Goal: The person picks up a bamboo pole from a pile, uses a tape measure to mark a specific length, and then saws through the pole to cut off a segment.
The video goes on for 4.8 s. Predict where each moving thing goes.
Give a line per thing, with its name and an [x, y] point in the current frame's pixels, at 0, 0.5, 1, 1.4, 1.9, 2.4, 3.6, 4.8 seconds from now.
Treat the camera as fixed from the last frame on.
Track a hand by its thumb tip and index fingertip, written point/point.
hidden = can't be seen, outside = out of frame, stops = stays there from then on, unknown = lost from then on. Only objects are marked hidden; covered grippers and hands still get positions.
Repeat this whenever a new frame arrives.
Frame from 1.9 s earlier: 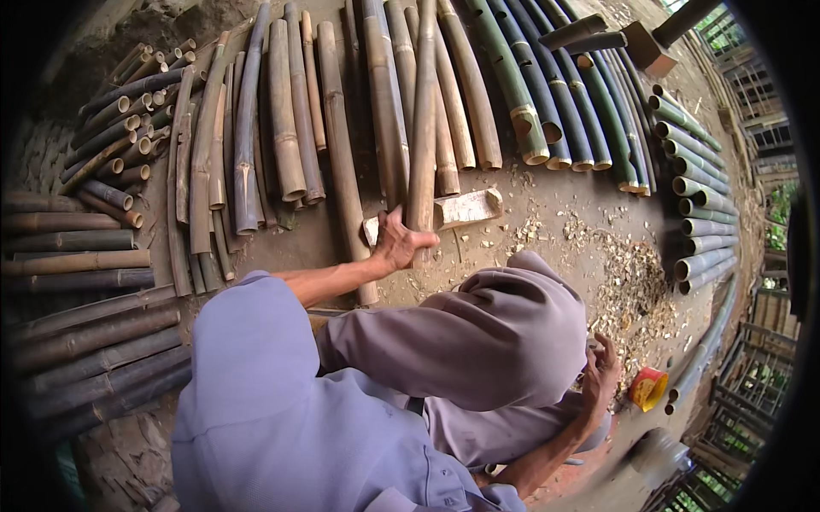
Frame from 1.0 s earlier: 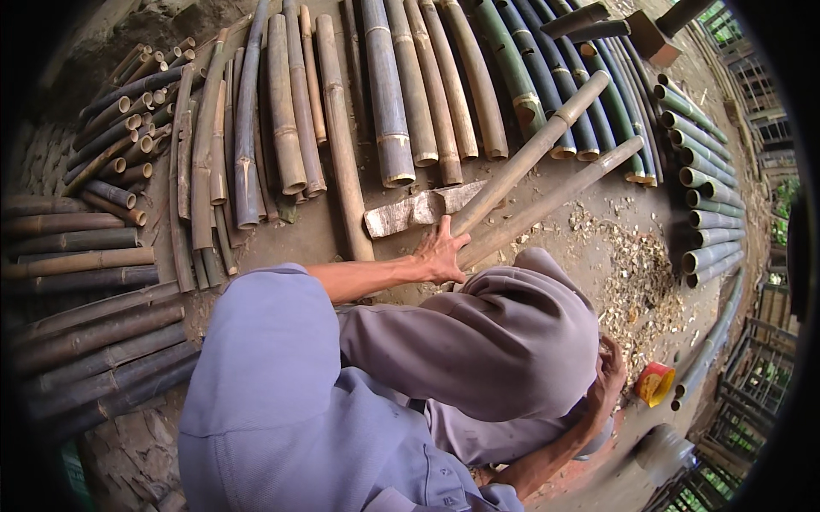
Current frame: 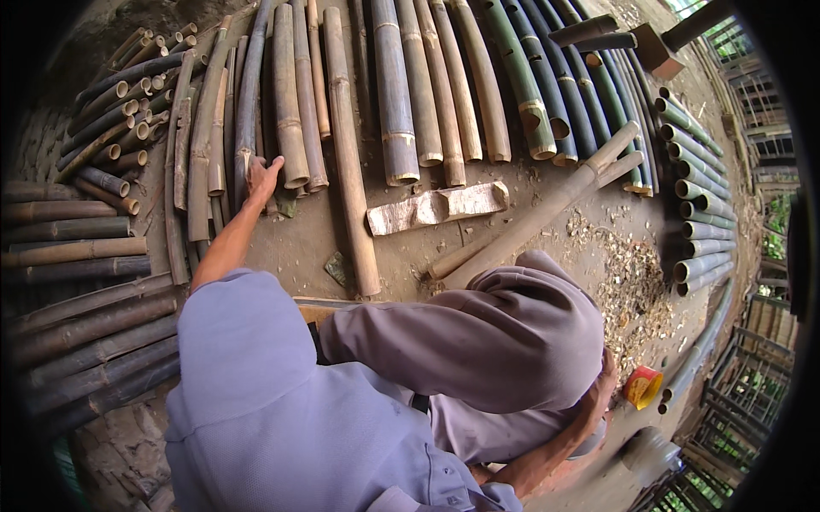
thick tan bamboo pole with a knot: [288, 96] [290, 92] [291, 81] [313, 83] [311, 98] stops
blue-grey bamboo pole: [246, 102] [246, 102] [246, 102] [246, 102] [256, 106] [261, 102] [259, 127] [259, 127]
short tan bamboo tube: [217, 132] [217, 132] [217, 132] [217, 132] [217, 132] [217, 132] [217, 132] [185, 148]
left hand: [281, 160]/[262, 159] [320, 172]/[290, 144] [329, 170]/[316, 134] [360, 155]/[358, 154] [284, 166]/[260, 149] [307, 169]/[278, 157] [247, 218]/[247, 217] [223, 198]/[218, 205]

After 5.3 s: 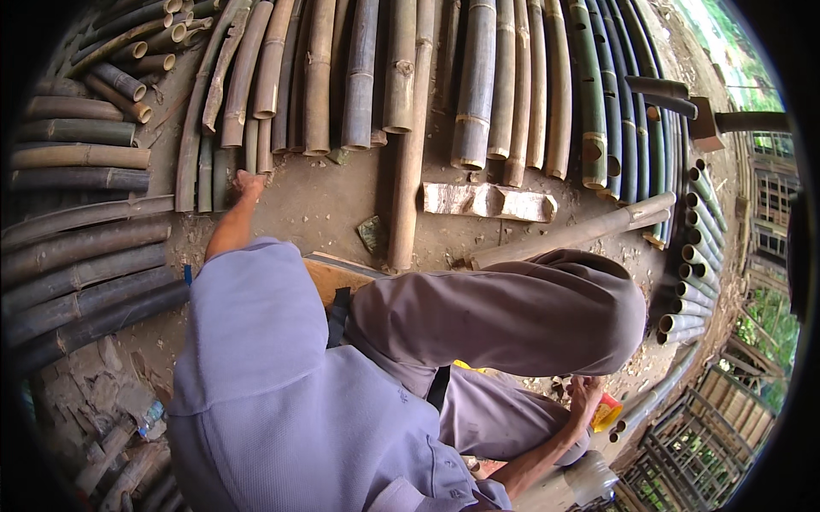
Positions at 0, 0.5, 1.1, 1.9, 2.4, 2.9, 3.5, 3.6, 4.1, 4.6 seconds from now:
thin pinkish-tan bamboo pole: [251, 138] [247, 135] [248, 90] [272, 50] [281, 43] [295, 55] [295, 71] stops
pair of thin green bamboo poles: [213, 169] [213, 169] [213, 169] [213, 169] [213, 169] [213, 169] [213, 169] [204, 159] [202, 155] [215, 146]
left hand: [262, 181]/[239, 176] [256, 173]/[237, 161] [247, 151]/[245, 149] [296, 115]/[277, 119] [285, 129]/[267, 122] [300, 140]/[277, 131] [234, 197]/[219, 195] [234, 198]/[221, 194] [246, 193]/[218, 181] [254, 192]/[234, 181]
right hand: [578, 373]/[584, 365] [581, 369]/[587, 360] [578, 363]/[584, 356] [583, 358]/[588, 348] [585, 357]/[591, 346] [583, 361]/[589, 350] [580, 361]/[585, 352] [580, 359]/[585, 350] [579, 362]/[582, 357] [576, 362]/[580, 360]

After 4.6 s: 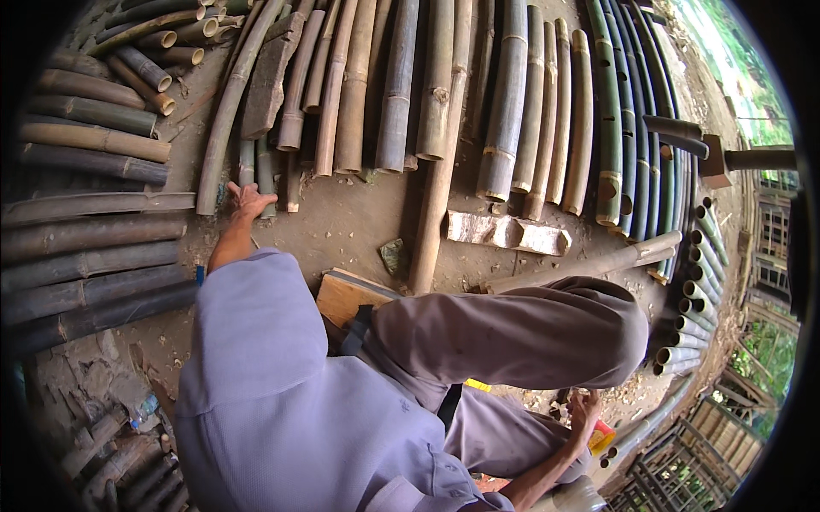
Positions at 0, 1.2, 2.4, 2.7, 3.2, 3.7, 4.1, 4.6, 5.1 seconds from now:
pair of thin green bamboo poles: [255, 156] [200, 92] [284, 72] [344, 71] [327, 113] [293, 104] [281, 88] [307, 66] [309, 64]
left hand: [275, 200]/[255, 187] [171, 132]/[175, 141] [268, 122]/[255, 112] [333, 79]/[325, 90] [357, 227]/[314, 194] [311, 233]/[281, 195] [274, 231]/[250, 188] [286, 173]/[294, 144] [278, 152]/[265, 131]
right hand: [577, 389]/[581, 388] [575, 388]/[582, 378] [575, 385]/[583, 374] [571, 388]/[580, 377] [573, 388]/[581, 377] [579, 396]/[579, 386] [559, 423]/[559, 414] [559, 420]/[559, 411] [571, 406]/[571, 397]

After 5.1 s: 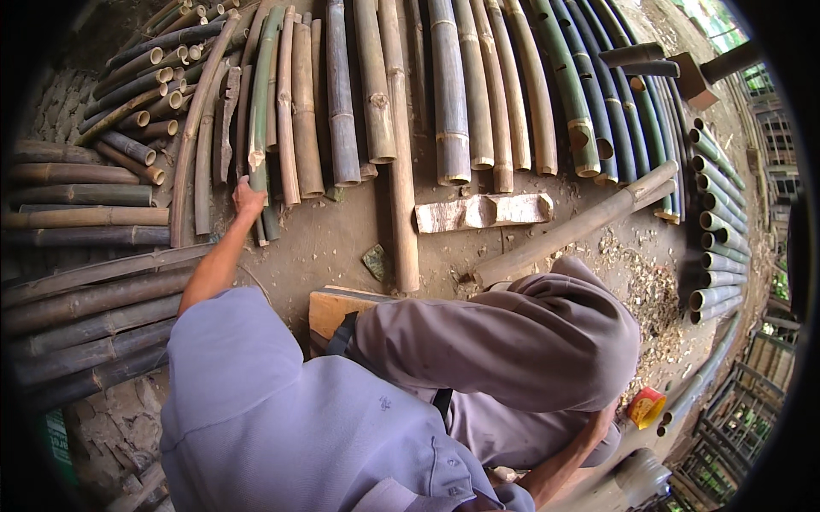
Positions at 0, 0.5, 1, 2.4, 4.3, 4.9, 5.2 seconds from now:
pair of thin green bamboo poles: [260, 109] [261, 128] [261, 128] hidden hidden hidden hidden
left hand: [261, 192]/[247, 176] [328, 181]/[335, 174] [413, 257]/[418, 253] [509, 314]/[519, 317] [602, 283]/[609, 280] [635, 253]/[649, 237] [633, 259]/[648, 241]
right hand: [597, 381]/[598, 371] [596, 383]/[597, 373] [599, 381]/[600, 371] [501, 478]/[519, 474] [604, 436]/[625, 424] [624, 373]/[628, 365] [636, 338]/[642, 333]

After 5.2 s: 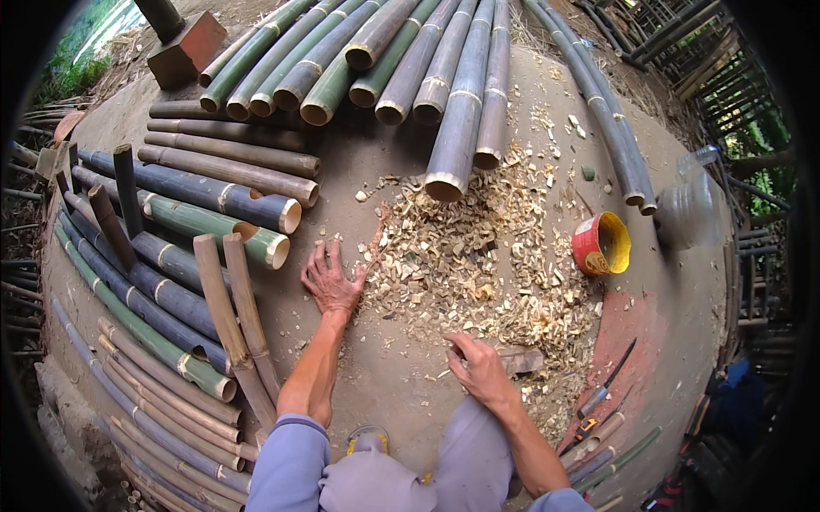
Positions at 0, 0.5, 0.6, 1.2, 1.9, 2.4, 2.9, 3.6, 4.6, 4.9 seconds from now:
smooth green bamboo pole: [391, 58] [391, 58] [391, 58] [391, 58] [398, 40] [404, 29] [507, 49] [414, 26] [390, 46] [390, 46]
large scratched green bamboo pole: [340, 74] [340, 74] [340, 74] [340, 74] [340, 74] [340, 74] [340, 74] [340, 74] outside [488, 45]
right hand: [453, 355]/[450, 338] [381, 119]/[386, 94] [375, 114]/[385, 84] [345, 106]/[358, 86] [364, 104]/[381, 62] [388, 69]/[389, 57] [542, 120]/[534, 106] [393, 79]/[384, 73] [393, 0]/outside [537, 119]/[523, 111]

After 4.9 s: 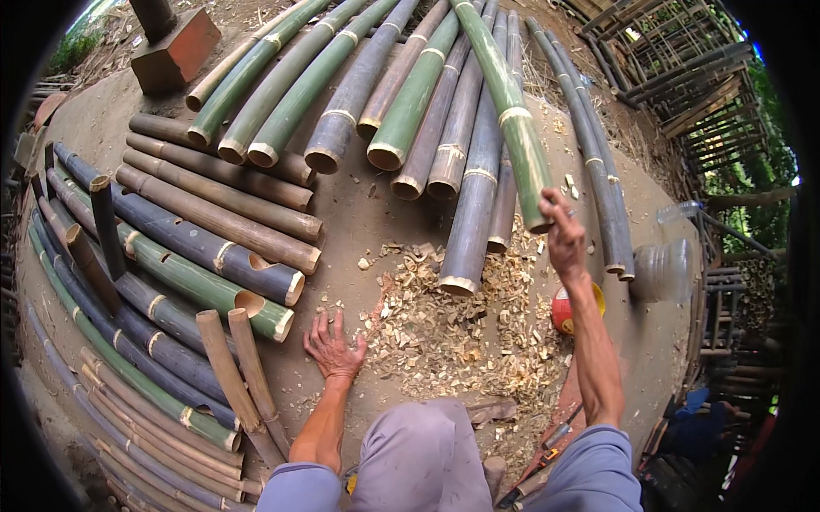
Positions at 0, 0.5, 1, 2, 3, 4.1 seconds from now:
large scratched green bamboo pole: [512, 115] [498, 153] [530, 176] [530, 248] [514, 245] [521, 275]
right hand: [549, 214]/[538, 206] [485, 244]/[519, 215] [525, 287]/[563, 237] [497, 373]/[503, 349] [494, 354]/[466, 339] [504, 345]/[473, 333]

